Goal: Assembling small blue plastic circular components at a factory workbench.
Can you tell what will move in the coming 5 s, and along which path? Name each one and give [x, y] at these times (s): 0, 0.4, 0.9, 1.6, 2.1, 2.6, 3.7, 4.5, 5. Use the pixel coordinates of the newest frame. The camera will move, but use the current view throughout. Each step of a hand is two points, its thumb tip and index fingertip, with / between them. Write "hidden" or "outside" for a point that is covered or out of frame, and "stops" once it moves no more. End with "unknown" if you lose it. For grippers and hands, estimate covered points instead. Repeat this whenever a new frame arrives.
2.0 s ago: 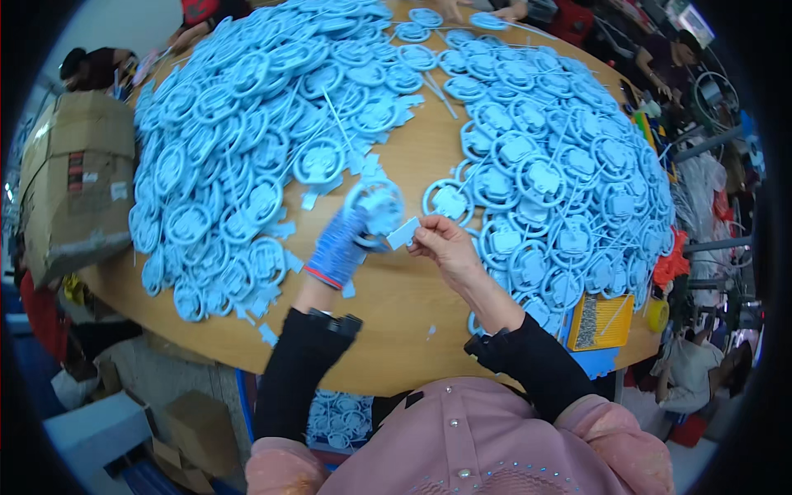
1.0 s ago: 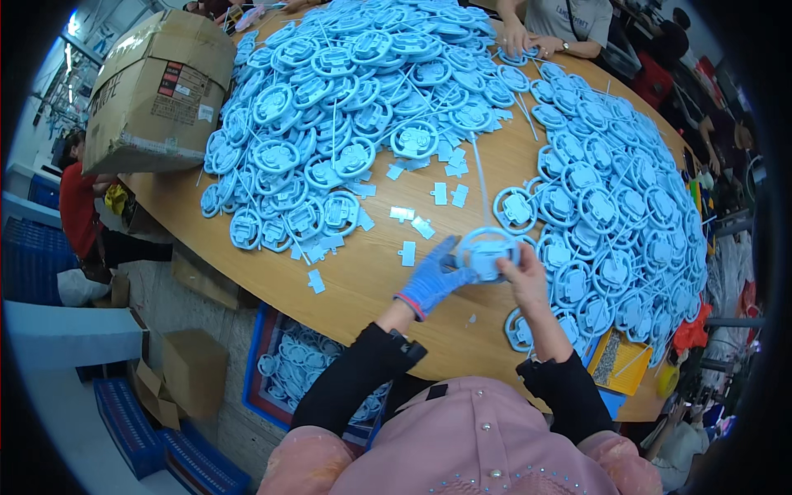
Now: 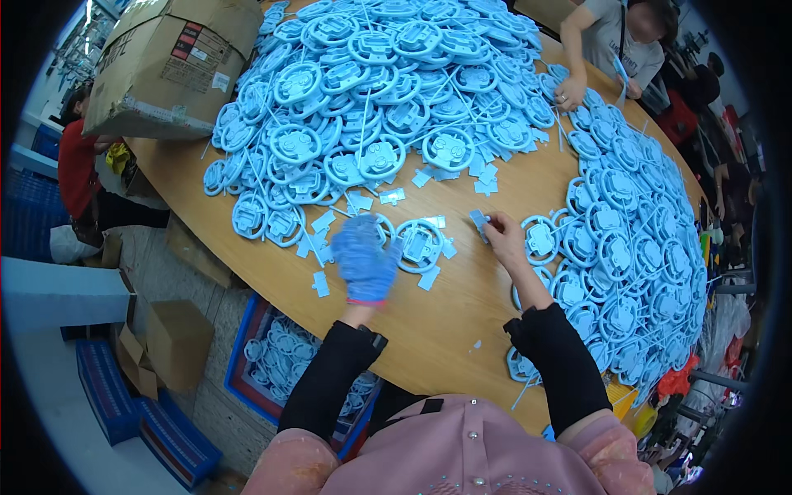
blue plastic wheel with rod: [370, 235] [374, 234] [417, 244] [440, 267] [457, 273] hidden hidden hidden hidden
blue plastic wheel with rod: [417, 245] [417, 245] [417, 245] [417, 245] [417, 245] hidden [407, 324] [431, 266] [437, 269]
small blue plastic cover: [479, 223] [437, 249] [444, 260] [456, 277] [475, 281] hidden hidden hidden hidden
small blue plastic cover: hidden hidden hidden [448, 344] [448, 344] [448, 344] [448, 344] [480, 251] [450, 273]
left hand: [402, 246]/[376, 215] [378, 235]/[343, 215] [418, 251]/[398, 227] [443, 269]/[444, 247] [483, 295]/[470, 256] [473, 272]/[464, 219] [420, 341]/[416, 318] [434, 264]/[432, 250] [448, 274]/[445, 252]
right hand: [484, 223]/[483, 218] [443, 249]/[441, 246] [458, 266]/[453, 256] [470, 281]/[470, 267] [481, 279]/[484, 268] [599, 277]/[607, 271] [444, 324]/[445, 299] [489, 265]/[491, 256] [460, 289]/[461, 275]

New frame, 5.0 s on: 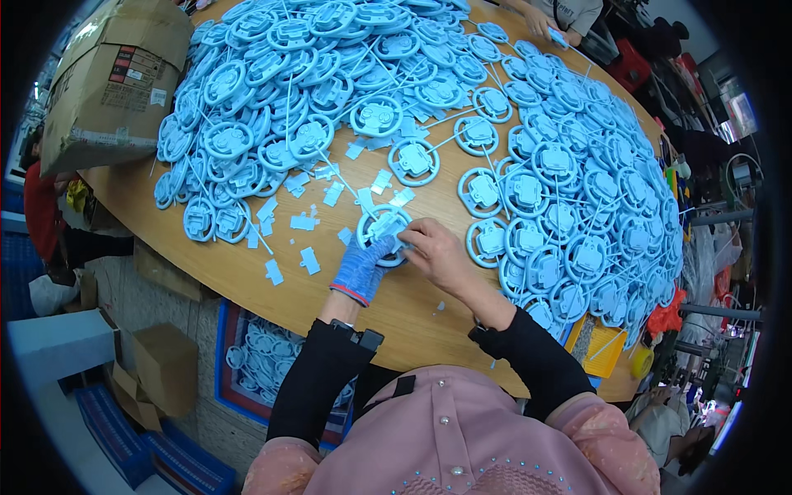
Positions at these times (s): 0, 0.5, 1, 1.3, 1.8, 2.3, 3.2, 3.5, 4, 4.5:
blue plastic wheel with rod: [385, 234] [402, 242] [429, 238] [566, 180] hidden hidden hidden hidden hidden hidden
small blue plastic cover: [398, 235] [404, 243] [432, 236] hidden hidden hidden hidden hidden hidden hidden
blue plastic wheel with rod: [375, 116] [375, 116] [375, 116] [375, 116] [377, 107] [327, 241] [356, 174] [389, 119] [405, 95] [340, 187]
blue plastic wheel with rod: [413, 161] [413, 161] [413, 161] [413, 161] [416, 165] [471, 134] hidden hidden hidden hidden
left hand: [393, 235]/[389, 215] [410, 248]/[391, 219] [441, 239]/[421, 210] [419, 173]/[390, 138] [378, 113]/[368, 101] [287, 231]/[314, 219] [358, 176]/[355, 163] [391, 121]/[381, 110] [405, 92]/[396, 86] [342, 188]/[344, 175]
right hand: [409, 248]/[406, 234] [421, 236]/[420, 234] [451, 235]/[453, 231] [543, 202]/[542, 193] [414, 188]/[415, 142] [557, 141]/[578, 116] [424, 150]/[435, 126] [417, 127]/[429, 102] [431, 99]/[433, 89] [465, 84]/[473, 76]

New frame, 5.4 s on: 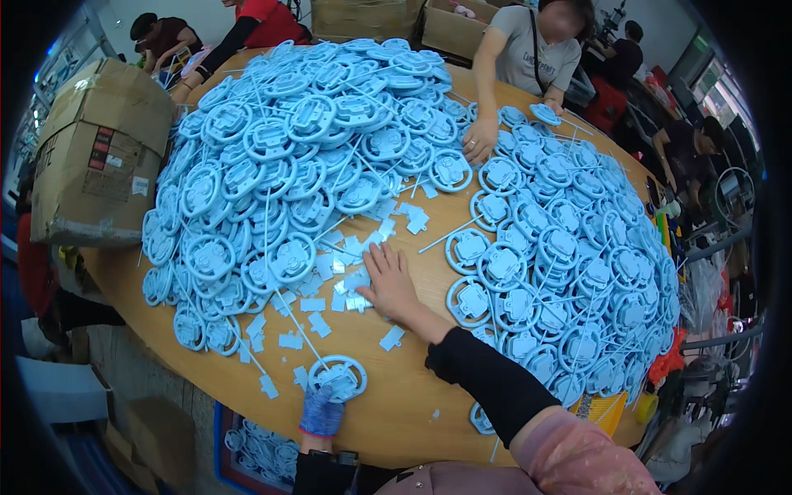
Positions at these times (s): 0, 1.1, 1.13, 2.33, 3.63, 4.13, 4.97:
blue plastic wheel with rod: [337, 379] [411, 324] [412, 324] [485, 325] [487, 338] [518, 355] hidden
small blue plastic cover: hidden [423, 325] [423, 326] [487, 327] [487, 340] [518, 355] hidden
left hand: [330, 388]/[329, 365] [408, 320]/[410, 304] [412, 323]/[411, 304] [494, 347]/[485, 313] [495, 359]/[489, 325] [524, 372]/[522, 344] [430, 321]/[422, 310]
right hand: [364, 286]/[371, 252] [435, 341]/[430, 327] [436, 343]/[432, 326] [507, 338]/[501, 318] [499, 344]/[495, 336] [529, 365]/[525, 353] [548, 304]/[542, 292]

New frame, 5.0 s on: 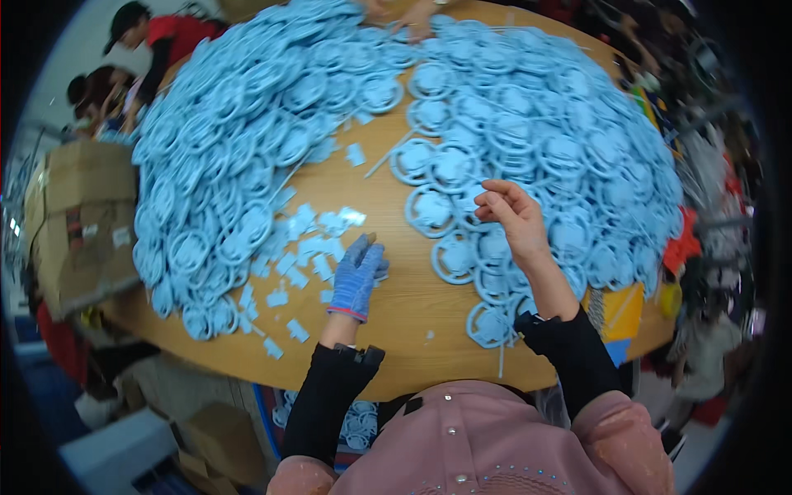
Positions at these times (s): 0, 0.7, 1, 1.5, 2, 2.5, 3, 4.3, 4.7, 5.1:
blue plastic wheel with rod: hidden [294, 155] [321, 165] [381, 282] [387, 279] [385, 282] [384, 282] hidden hidden hidden
small blue plastic cover: hidden [348, 169] [385, 181] [392, 288] [405, 282] [393, 286] [386, 283] hidden hidden hidden
blue plastic wheel with rod: hidden hidden hidden hidden hidden hidden hidden [251, 221] [289, 286] [345, 303]
small blue plastic cover: hidden hidden hidden hidden hidden hidden hidden [369, 280] [367, 280] [343, 318]
left hand: [379, 248]/[373, 239] [277, 162]/[300, 166] [309, 177]/[320, 172] [354, 270]/[381, 261] [393, 298]/[389, 268] [395, 300]/[380, 263] [392, 291]/[388, 270] [267, 227]/[250, 207] [264, 282]/[282, 268] [322, 300]/[336, 288]
right hand: [487, 197]/[480, 187] [353, 177]/[354, 174] [384, 186]/[380, 183] [408, 317]/[401, 312] [417, 287]/[416, 285] [411, 283]/[415, 264] [406, 282]/[400, 266] [454, 256]/[450, 247] [379, 280]/[373, 269] [362, 321]/[353, 307]

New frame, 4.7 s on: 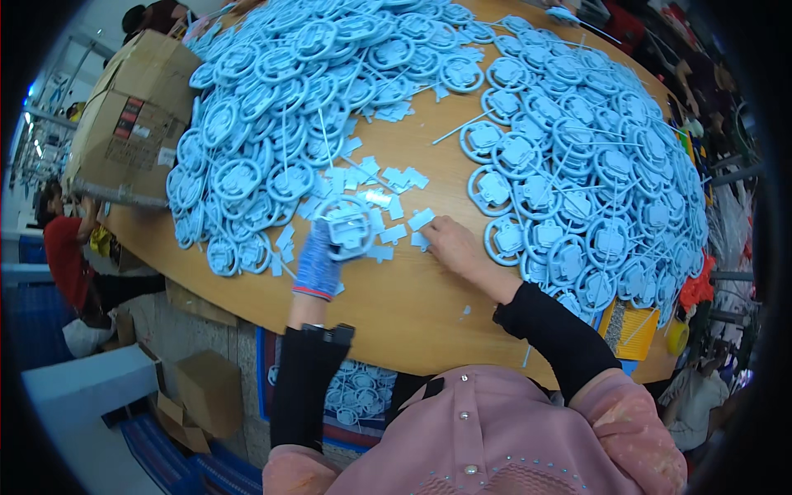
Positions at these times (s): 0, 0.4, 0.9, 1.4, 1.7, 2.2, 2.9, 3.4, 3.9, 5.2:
blue plastic wheel with rod: [345, 228] [398, 256] [411, 258] [474, 227] [644, 154] [654, 157] hidden hidden hidden hidden
small blue plastic cover: [422, 240] [403, 266] [413, 264] [477, 230] hidden hidden hidden hidden hidden hidden
blue plastic wheel with rod: hidden hidden hidden hidden hidden hidden hidden [366, 220] hidden [438, 273]
left hand: [319, 218]/[338, 210] [376, 249]/[390, 241] [411, 261]/[405, 239] [403, 243]/[404, 233] [253, 223]/[237, 220] [247, 177]/[222, 177] [313, 198]/[281, 189] [400, 245]/[368, 217] [579, 275]/[579, 240] [435, 270]/[430, 258]
right hand: [431, 245]/[428, 232] [416, 276]/[412, 259] [431, 259]/[428, 247] [491, 222]/[493, 219] [635, 174]/[628, 169] [551, 201]/[546, 194] [400, 267]/[402, 260] [425, 264]/[419, 259] [519, 219]/[520, 202] [452, 296]/[455, 258]

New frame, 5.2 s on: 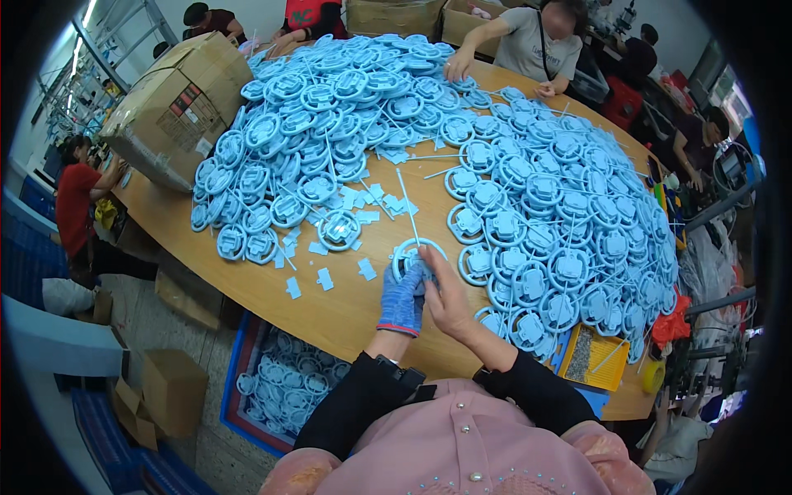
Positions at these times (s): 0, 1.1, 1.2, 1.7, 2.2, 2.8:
blue plastic wheel with rod: [418, 264] [576, 226] hidden hidden hidden hidden
blue plastic wheel with rod: [338, 229] [338, 229] [338, 229] [310, 237] [345, 229] [353, 288]
small blue plastic cover: hidden [430, 263] [430, 263] [413, 264] [422, 268] [385, 275]
left hand: [416, 262]/[414, 255] [395, 266]/[371, 253] [354, 256]/[329, 247] [325, 238]/[306, 237] [367, 227]/[351, 223] [370, 272]/[380, 260]
right hand: [428, 283]/[432, 249] [582, 240]/[575, 239] [565, 237]/[559, 232] [413, 274]/[417, 253] [433, 274]/[427, 262] [397, 289]/[383, 277]

